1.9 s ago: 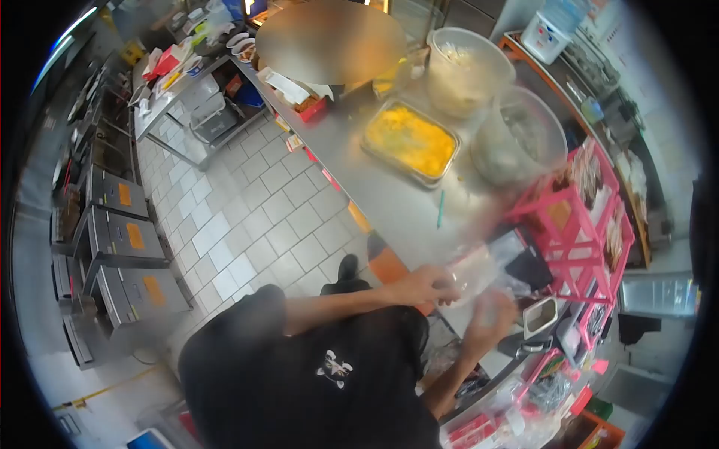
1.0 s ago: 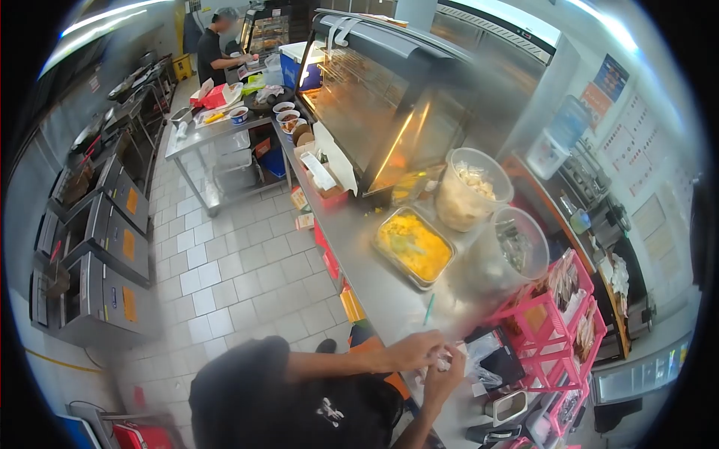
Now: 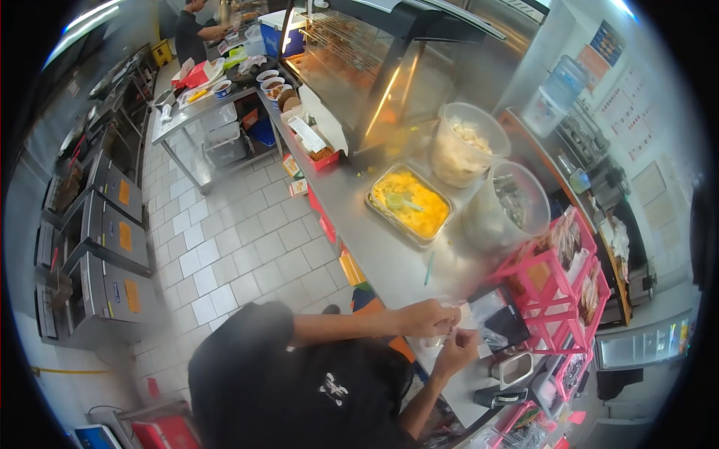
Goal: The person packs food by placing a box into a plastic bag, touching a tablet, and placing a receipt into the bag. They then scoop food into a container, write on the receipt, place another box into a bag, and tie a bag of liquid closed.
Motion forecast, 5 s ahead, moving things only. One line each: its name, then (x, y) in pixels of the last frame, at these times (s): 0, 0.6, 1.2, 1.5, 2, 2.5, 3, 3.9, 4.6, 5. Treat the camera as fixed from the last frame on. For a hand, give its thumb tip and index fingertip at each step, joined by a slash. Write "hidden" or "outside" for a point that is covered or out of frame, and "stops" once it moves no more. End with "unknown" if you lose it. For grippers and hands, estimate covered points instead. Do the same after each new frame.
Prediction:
clear plastic bag with takeaway box: (440, 330) (469, 352) (471, 345) (461, 349) (462, 342) (456, 340) (461, 335) (456, 337) stops
left hand: (451, 329)/(458, 320) (450, 342)/(464, 332) (451, 350)/(457, 345) (441, 338)/(439, 339) (441, 357)/(443, 359) (431, 334)/(424, 335) (439, 324)/(437, 322) (425, 352)/(435, 346) (417, 265)/(416, 259) (304, 145)/(290, 141)
right hand: (456, 326)/(459, 332) (468, 372)/(469, 374) (459, 372)/(459, 374) (469, 370)/(470, 373) (451, 359)/(457, 361) (453, 364)/(457, 366) (451, 360)/(459, 355) (439, 369)/(449, 363) (480, 364)/(493, 374) (419, 245)/(417, 248)

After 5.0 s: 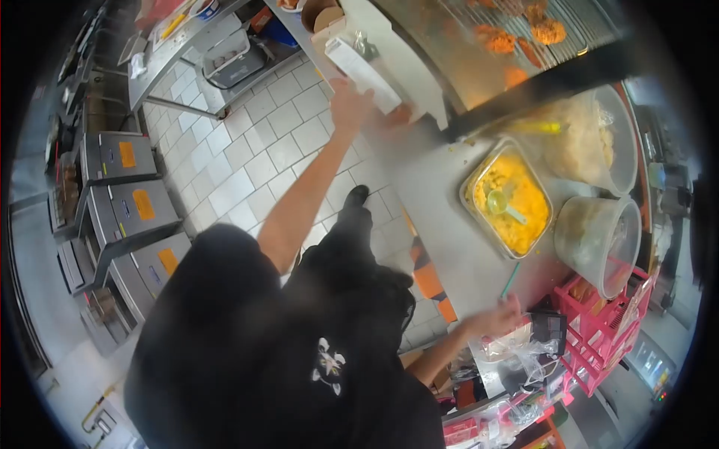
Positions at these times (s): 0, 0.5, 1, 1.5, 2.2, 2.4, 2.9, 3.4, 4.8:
long white receipt: (363, 74) (406, 146) (530, 295) (535, 344) (517, 324) (494, 289) (503, 291) (512, 292) (503, 278)
white and red takeaway box: (388, 101) (388, 101) (384, 107) (373, 104) (413, 196) (434, 218) (448, 218) (467, 254) (462, 242)
white and red takeaway box: (346, 51) (346, 51) (349, 51) (340, 45) (398, 130) (418, 159) (439, 178) (464, 203) (435, 190)
light green scoop: (503, 207) (503, 207) (503, 207) (503, 207) (503, 207) (503, 207) hidden hidden (526, 207)
left hand: (370, 91)/(344, 83) (389, 165)/(392, 139) (366, 78)/(369, 64) (358, 71)/(359, 61) (411, 171)/(410, 162) (437, 195)/(436, 185) (483, 245)/(494, 236) (497, 231)/(513, 213) (492, 208)/(490, 192)
right hand: (516, 303)/(512, 297) (412, 132)/(411, 135) (537, 305)/(522, 298) (539, 356)/(547, 342) (531, 331)/(525, 328) (506, 297)/(502, 296) (504, 271)/(512, 269) (492, 306)/(491, 300) (532, 219)/(533, 219)

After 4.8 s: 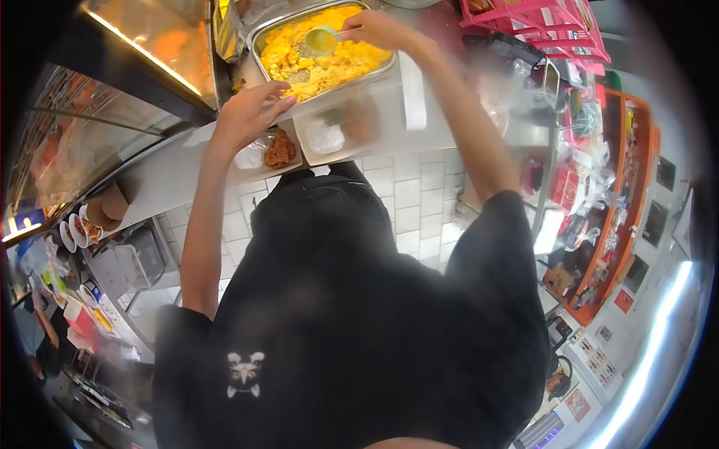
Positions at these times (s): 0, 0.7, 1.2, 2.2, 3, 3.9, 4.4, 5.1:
teal pen: hidden (422, 72) (442, 114) (435, 123) (433, 124) (420, 104) (427, 115) (427, 115)
left hand: (293, 102)/(282, 92) (440, 149)/(430, 128) (427, 150)/(415, 125) (427, 154)/(412, 136) (433, 154)/(411, 139) (434, 151)/(411, 139) (434, 139)/(416, 132) (420, 151)/(409, 129)
right hand: (343, 37)/(348, 33) (434, 83)/(434, 73) (437, 106)/(438, 104) (424, 113)/(425, 108) (424, 114)/(425, 110) (419, 113)/(418, 103) (522, 51)/(521, 47) (559, 169)/(558, 167)

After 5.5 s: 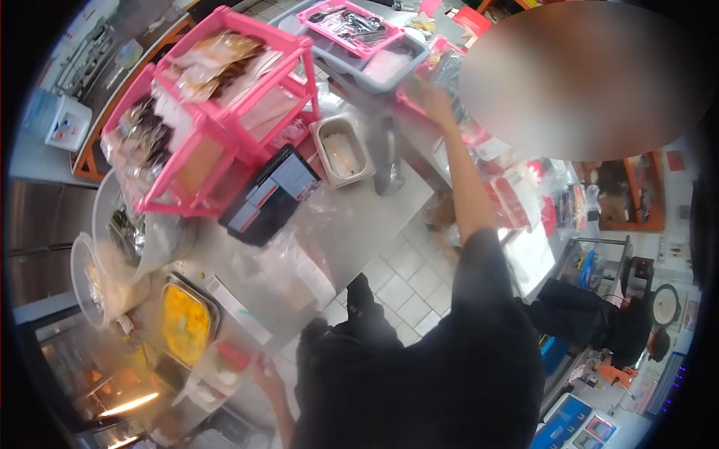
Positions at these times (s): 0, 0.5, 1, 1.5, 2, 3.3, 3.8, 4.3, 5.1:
clear bag of dark packets: (452, 76) (458, 76) (465, 74) (438, 66) (435, 60) (435, 60) (435, 60) (435, 60) hidden
green and orange sauce sachet: hidden hidden hidden hidden hidden (461, 97) (473, 106) (414, 184) (251, 380)
left hand: (268, 360)/(258, 352) (313, 378)/(311, 374) (320, 377)/(317, 373) (308, 355)/(305, 351) (304, 347)/(301, 342) (334, 417)/(329, 412) (332, 395)/(327, 389) (310, 378)/(302, 372) (235, 399)/(243, 396)
right hand: (419, 93)/(418, 85) (458, 94)/(461, 88) (480, 48)/(481, 45) (482, 77)/(484, 77) (487, 87)/(484, 83) (454, 114)/(461, 109) (471, 112)/(478, 115) (489, 123)/(496, 118) (236, 405)/(236, 400)

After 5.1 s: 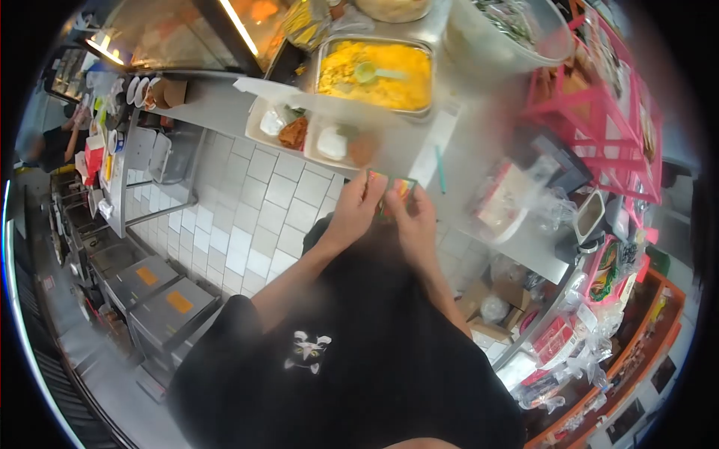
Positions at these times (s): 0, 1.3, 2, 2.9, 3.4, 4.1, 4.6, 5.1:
white and red takeaway box: (342, 145) (376, 151) (373, 156) (379, 156) (383, 148) stops
green and orange sauce sachet: (376, 185) (267, 119) stops
left hand: (382, 182)/(384, 191) (346, 154)/(340, 136) (346, 155)/(342, 147) (375, 180)/(382, 144) (385, 173)/(382, 134) stops
right hand: (390, 191)/(392, 187) (400, 153)/(412, 136) (403, 151)/(409, 153) (398, 181)/(397, 168) (578, 262)/(573, 264) (570, 258)/(568, 260) (558, 256)/(557, 256) (390, 167)/(434, 138)

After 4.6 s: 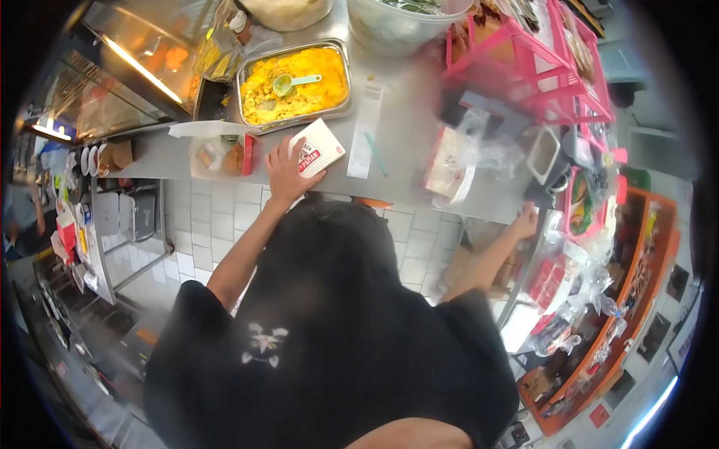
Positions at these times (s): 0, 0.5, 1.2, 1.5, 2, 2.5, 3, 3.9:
white and red takeaway box: (311, 150) (313, 150) (286, 164) (287, 158) (287, 158) (287, 158) (287, 158) hidden
white and red takeaway box: (220, 155) (220, 155) (227, 155) (243, 151) (244, 144) (244, 148) (247, 152) (318, 149)
left hand: (322, 172)/(305, 139) (324, 171)/(304, 141) (184, 126)/(172, 118) (203, 147)/(194, 137) (195, 149)/(200, 151) (204, 178)/(216, 143) (222, 185)/(219, 148) (300, 177)/(298, 134)
right hand: (524, 202)/(523, 202) (323, 166)/(357, 127) (287, 133)/(295, 114) (239, 154)/(249, 142) (233, 148)/(245, 150) (237, 176)/(218, 146) (232, 180)/(216, 166) (424, 146)/(447, 144)

